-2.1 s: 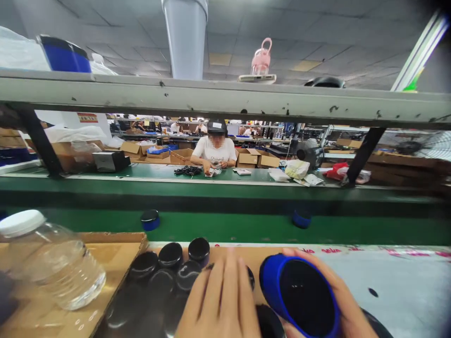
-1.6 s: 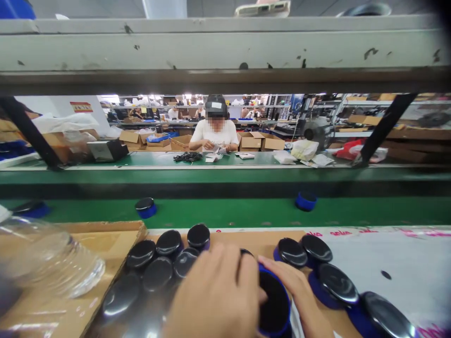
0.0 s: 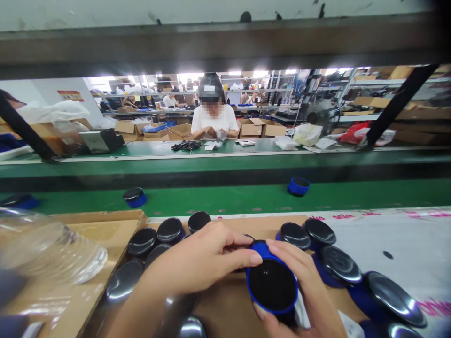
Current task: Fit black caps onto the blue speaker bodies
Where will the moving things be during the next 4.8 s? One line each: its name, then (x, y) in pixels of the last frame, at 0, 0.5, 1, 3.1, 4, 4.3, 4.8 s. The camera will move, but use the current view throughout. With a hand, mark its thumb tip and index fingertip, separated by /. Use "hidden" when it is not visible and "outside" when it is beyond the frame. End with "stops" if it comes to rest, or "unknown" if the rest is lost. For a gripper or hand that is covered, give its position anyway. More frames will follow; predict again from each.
blue speaker body with black cap: (271, 280) (273, 280) (277, 284) (324, 292) (319, 292) (317, 293) (306, 295)
left hand: (265, 257)/(259, 280) (266, 257)/(267, 272) (268, 260)/(267, 274) (302, 311)/(320, 249) (292, 316)/(296, 266) (289, 312)/(292, 267) (290, 296)/(294, 261)

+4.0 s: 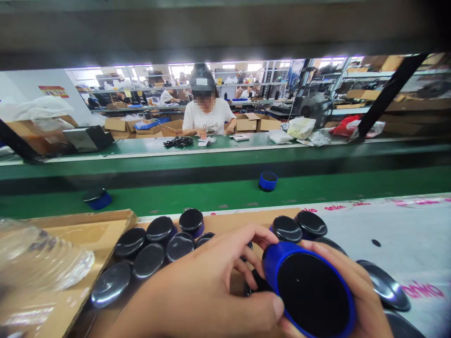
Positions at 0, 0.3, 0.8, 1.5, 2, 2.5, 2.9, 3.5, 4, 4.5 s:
blue speaker body with black cap: (307, 287) (305, 289) (293, 292) (299, 291) (310, 290) (291, 266) (292, 267) (292, 275) (291, 269) (294, 274)
left hand: (279, 315)/(284, 261) (275, 311)/(281, 264) (277, 293)/(283, 256) (275, 307)/(292, 251) (297, 331)/(294, 242) (301, 319)/(285, 217) outside/(284, 222) outside/(284, 230) outside/(287, 229) outside/(289, 230)
right hand: (284, 295)/(316, 249) (281, 295)/(309, 248) (276, 297)/(309, 261) (281, 302)/(313, 264) (283, 301)/(317, 263) unknown

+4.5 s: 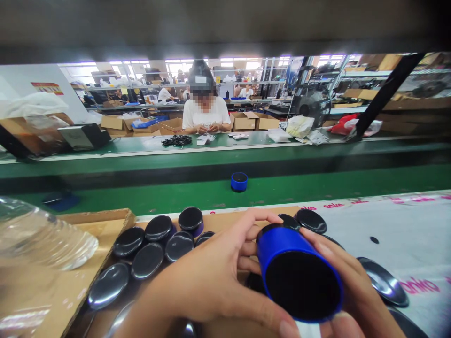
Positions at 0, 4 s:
blue speaker body with black cap: (297, 273) (241, 275)
left hand: outside/(292, 228) (216, 328)/(222, 248)
right hand: (331, 304)/(319, 249) (233, 280)/(236, 237)

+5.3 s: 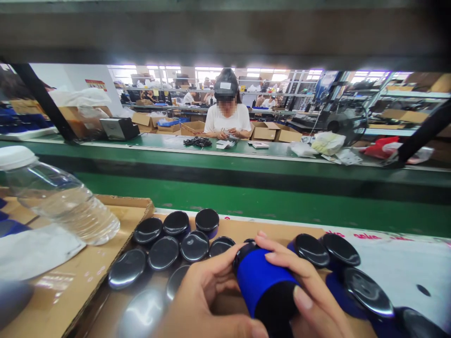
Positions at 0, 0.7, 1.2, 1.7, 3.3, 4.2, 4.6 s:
blue speaker body with black cap: (266, 284) (264, 283) (276, 300) (266, 304) hidden hidden hidden
blue speaker body with black cap: (222, 249) (222, 249) (222, 249) (222, 249) (192, 249) (266, 315) (266, 311)
left hand: outside/(250, 245) (255, 316)/(254, 244) (248, 297)/(266, 264) (241, 288)/(266, 268) (227, 275)/(221, 235) (249, 313)/(263, 255) (256, 313)/(263, 256)

